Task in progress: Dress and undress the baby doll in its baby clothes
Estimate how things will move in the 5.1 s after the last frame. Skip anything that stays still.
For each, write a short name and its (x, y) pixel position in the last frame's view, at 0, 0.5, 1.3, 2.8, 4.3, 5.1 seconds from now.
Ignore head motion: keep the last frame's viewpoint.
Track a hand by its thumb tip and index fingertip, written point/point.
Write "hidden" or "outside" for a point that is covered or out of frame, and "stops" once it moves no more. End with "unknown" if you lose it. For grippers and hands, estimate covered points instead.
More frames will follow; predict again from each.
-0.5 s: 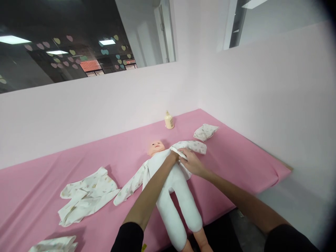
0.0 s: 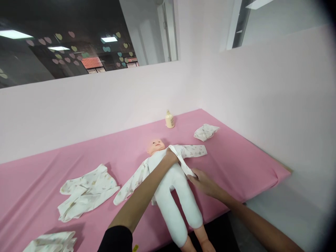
white printed long-sleeved baby shirt: (176, 157) (172, 162) (166, 168) (167, 171) (166, 166) (166, 166)
right hand: (189, 176)/(194, 180) (178, 182)/(188, 183) (180, 185)/(190, 188) (167, 151)/(172, 151) (159, 147)/(161, 150) (160, 147)/(161, 149)

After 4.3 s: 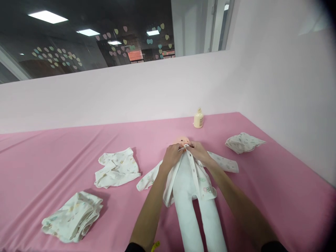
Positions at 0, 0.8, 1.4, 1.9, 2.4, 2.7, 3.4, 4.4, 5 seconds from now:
left hand: (183, 149)/(183, 151) (178, 149)/(181, 147) (185, 148)/(186, 149) (185, 148)/(185, 145) (185, 150)/(185, 147) (184, 151)/(184, 147) (176, 153)/(178, 154) (179, 150)/(180, 150) (185, 154)/(188, 152)
right hand: (186, 146)/(187, 150) (186, 146)/(187, 148) (187, 146)/(187, 148) (188, 147)/(188, 152) (188, 149)/(188, 155) (187, 150)/(189, 156) (192, 150)/(192, 154) (189, 148)/(187, 152) (190, 154)/(187, 153)

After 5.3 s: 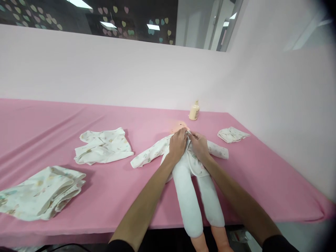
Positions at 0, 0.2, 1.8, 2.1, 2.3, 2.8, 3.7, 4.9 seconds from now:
left hand: (185, 134)/(187, 132) (185, 134)/(187, 133) (186, 134)/(184, 130) (186, 133)/(184, 130) (189, 135)/(189, 131) (188, 138)/(188, 136) (187, 135)/(188, 139) (184, 135)/(185, 141)
right hand: (189, 133)/(185, 133) (189, 135)/(185, 132) (193, 140)/(187, 131) (192, 140)/(187, 132) (190, 138)/(189, 133) (189, 135)/(188, 133) (190, 136)/(188, 135) (189, 139)/(185, 137)

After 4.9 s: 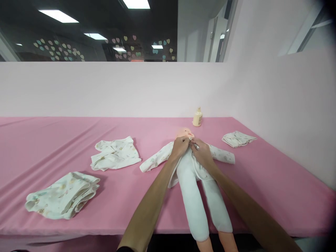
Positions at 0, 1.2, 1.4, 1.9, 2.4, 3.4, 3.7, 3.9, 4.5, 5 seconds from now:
left hand: (187, 140)/(189, 146) (188, 144)/(186, 146) (182, 146)/(179, 147) (181, 144)/(182, 145) (188, 146)/(189, 149) (187, 145)/(187, 150) (187, 145)/(187, 150) (187, 145)/(188, 149) (188, 145)/(189, 149) (188, 147)/(191, 146)
right hand: (192, 144)/(188, 142) (193, 146)/(192, 145) (196, 146)/(193, 146) (196, 146)/(200, 151) (193, 145)/(190, 147) (192, 146)/(189, 142) (192, 149)/(189, 141) (192, 149)/(190, 141) (193, 150)/(189, 142) (194, 150)/(189, 144)

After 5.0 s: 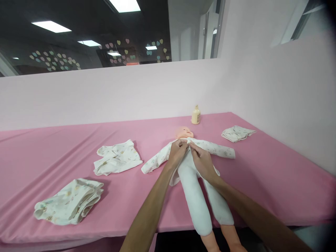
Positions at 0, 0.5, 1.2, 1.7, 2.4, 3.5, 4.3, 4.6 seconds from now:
left hand: (187, 145)/(189, 145) (188, 142)/(189, 145) (187, 142)/(188, 147) (187, 142)/(187, 147) (183, 150)/(180, 154) (193, 157)/(196, 155) (196, 159)/(198, 157) (196, 158)/(198, 157)
right hand: (192, 148)/(187, 142) (193, 149)/(188, 142) (191, 151)/(188, 141) (190, 151)/(188, 142) (201, 163)/(196, 159) (209, 163)/(211, 168) (201, 161)/(203, 169) (200, 165)/(196, 166)

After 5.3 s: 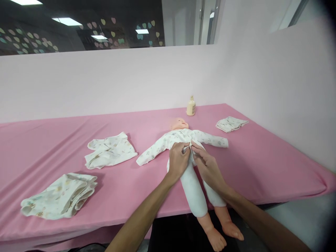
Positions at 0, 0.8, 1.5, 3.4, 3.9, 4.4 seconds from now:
white printed long-sleeved baby shirt: (188, 142) (188, 142) (188, 142) (187, 151) stops
left hand: (188, 147)/(193, 149) (189, 145)/(192, 152) (187, 143)/(188, 151) (170, 156)/(172, 157) (174, 148)/(178, 149) (178, 182)/(180, 163)
right hand: (195, 157)/(189, 145) (197, 159)/(188, 147) (195, 161)/(189, 146) (207, 148)/(206, 148) (201, 145)/(197, 148) (205, 155)/(200, 153)

